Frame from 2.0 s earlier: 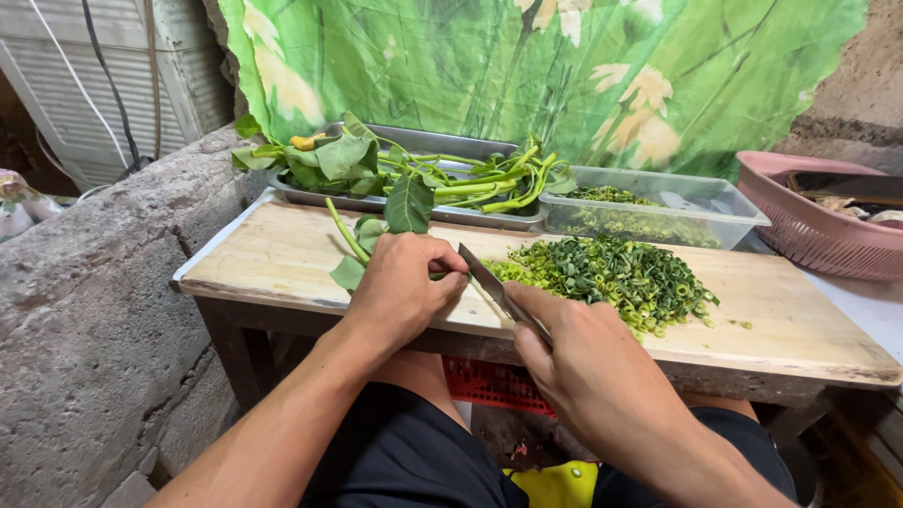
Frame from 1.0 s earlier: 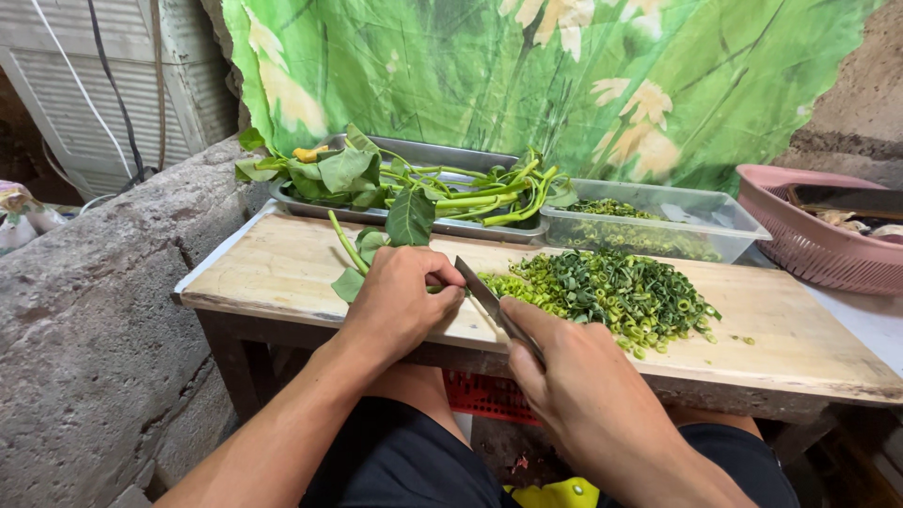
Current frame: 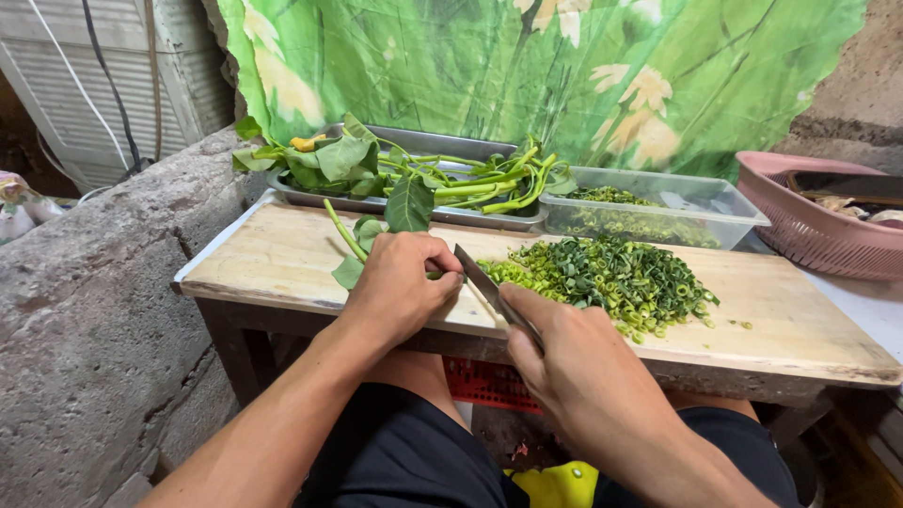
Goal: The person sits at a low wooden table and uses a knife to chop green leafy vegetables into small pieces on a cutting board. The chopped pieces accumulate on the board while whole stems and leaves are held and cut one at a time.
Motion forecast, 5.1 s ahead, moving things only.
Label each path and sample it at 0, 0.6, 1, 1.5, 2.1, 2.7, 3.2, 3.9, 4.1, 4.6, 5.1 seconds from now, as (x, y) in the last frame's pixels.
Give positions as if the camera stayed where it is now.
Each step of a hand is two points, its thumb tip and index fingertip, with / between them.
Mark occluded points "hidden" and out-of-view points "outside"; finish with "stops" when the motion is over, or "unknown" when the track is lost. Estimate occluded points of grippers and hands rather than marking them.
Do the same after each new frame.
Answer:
kitchen knife: (490, 289) (475, 287) (500, 285) (480, 285) (494, 286) (515, 280) (499, 289) stops
left hand: (458, 276)/(454, 267) (459, 275)/(457, 267) (470, 278)/(467, 267) (468, 278)/(466, 270) (463, 278)/(463, 269) (475, 280)/(472, 268) stops
right hand: (512, 331)/(499, 295) (493, 325)/(487, 302) (521, 329)/(510, 288) (483, 305)/(485, 295) (517, 322)/(507, 303) (525, 316)/(523, 290) (516, 326)/(509, 308) (518, 329)/(505, 291) (514, 331)/(506, 309) (518, 339)/(510, 308) (516, 326)/(510, 298)

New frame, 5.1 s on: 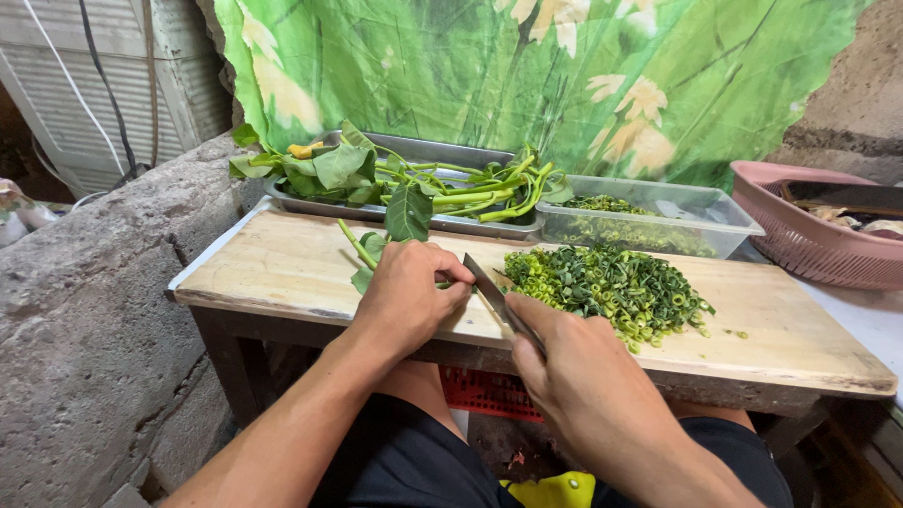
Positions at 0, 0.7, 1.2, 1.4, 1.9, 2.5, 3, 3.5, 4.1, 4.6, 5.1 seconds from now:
kitchen knife: (495, 298) (504, 297) (485, 295) (480, 293) (497, 296) (474, 292) (490, 298) (474, 292) (509, 282) (496, 296) (485, 293)
right hand: (514, 336)/(508, 308) (525, 340)/(523, 308) (493, 323)/(492, 308) (491, 327)/(495, 318) (520, 335)/(508, 303) (484, 329)/(486, 319) (515, 342)/(507, 302) (481, 318)/(478, 300) (523, 320)/(525, 283) (512, 332)/(511, 299) (494, 319)/(492, 297)

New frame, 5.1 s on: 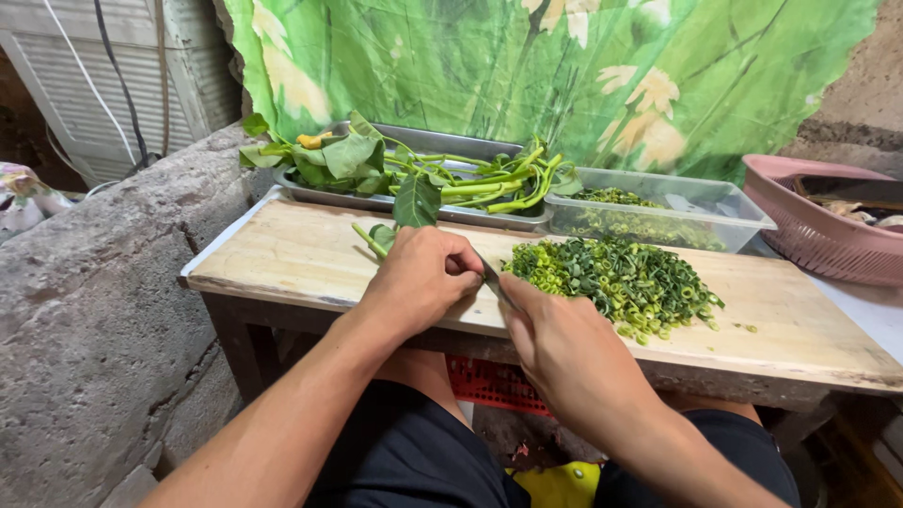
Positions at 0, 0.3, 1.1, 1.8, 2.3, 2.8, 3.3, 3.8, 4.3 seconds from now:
kitchen knife: (494, 282) (511, 293) (506, 289) (501, 288) (507, 292) (494, 286) (506, 293) (500, 290) (500, 287)
right hand: (503, 307)/(501, 286) (537, 337)/(531, 303) (531, 330)/(519, 290) (528, 337)/(520, 300) (531, 339)/(518, 298) (519, 329)/(506, 295) (527, 336)/(515, 293) stops

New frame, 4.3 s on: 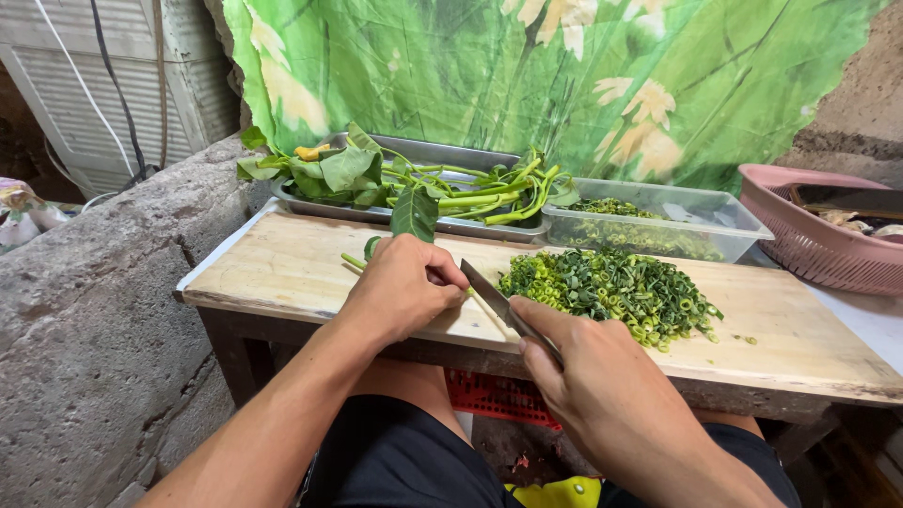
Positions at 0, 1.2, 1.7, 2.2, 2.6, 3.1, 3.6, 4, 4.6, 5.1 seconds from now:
kitchen knife: (497, 302) (492, 306) (481, 300) (487, 304) (473, 295) (493, 295) (485, 303) (472, 297) (506, 300) (474, 295)
left hand: (457, 292)/(461, 283) (458, 290)/(456, 283) (458, 288)/(457, 279) (454, 291)/(452, 285) (455, 290)/(454, 284) (462, 297)/(454, 286) (453, 289)/(453, 282) (451, 287)/(447, 264) (457, 288)/(455, 280) (459, 288)/(455, 283)
right hand: (524, 344)/(515, 311) (515, 347)/(500, 314) (507, 349)/(496, 320) (510, 345)/(498, 308) (479, 322)/(477, 302) (510, 333)/(509, 305) (510, 344)/(502, 317) (487, 334)/(483, 307) (526, 348)/(523, 322) (486, 330)/(481, 315)

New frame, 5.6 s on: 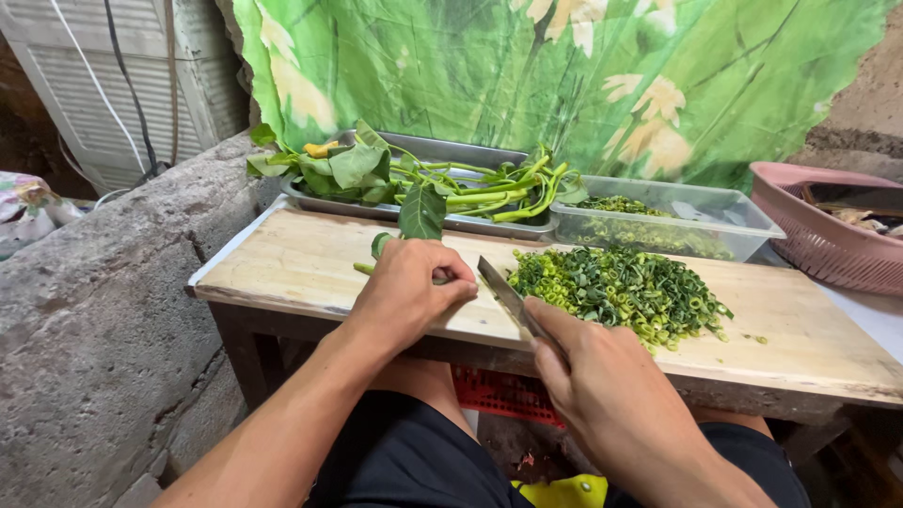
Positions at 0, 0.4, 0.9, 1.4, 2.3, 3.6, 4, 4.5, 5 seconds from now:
kitchen knife: (509, 296) (500, 301) (498, 301) (507, 307) (487, 290) (488, 292) (506, 300) (488, 292) (509, 300)
right hand: (539, 349)/(531, 320) (529, 346)/(513, 305) (521, 342)/(511, 314) (536, 356)/(523, 312) (504, 329)/(505, 318) (506, 334)/(505, 322) (531, 344)/(524, 307) (501, 324)/(497, 296) (523, 338)/(520, 304)

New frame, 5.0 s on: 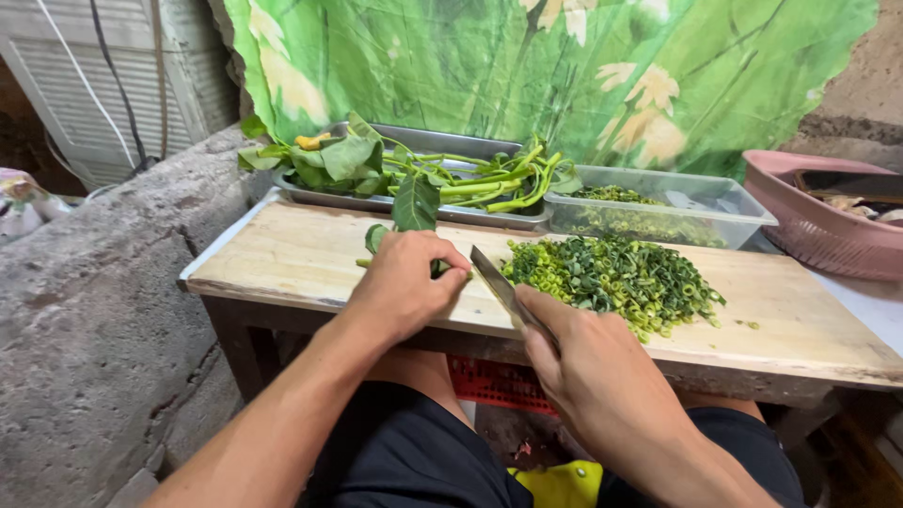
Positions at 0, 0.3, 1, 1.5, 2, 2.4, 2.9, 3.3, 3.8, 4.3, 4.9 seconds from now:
kitchen knife: (504, 289) (496, 292) (490, 287) (494, 285) (486, 289) (504, 284) (484, 278) (490, 289) (493, 288) (499, 294) (480, 283)
right hand: (518, 327)/(515, 294) (518, 326)/(506, 287) (510, 332)/(506, 302) (514, 326)/(504, 297) (510, 341)/(500, 305) (526, 322)/(518, 285) (495, 308)/(495, 289) (513, 328)/(502, 295) (517, 329)/(502, 293) (525, 342)/(516, 301) (491, 315)/(488, 304)

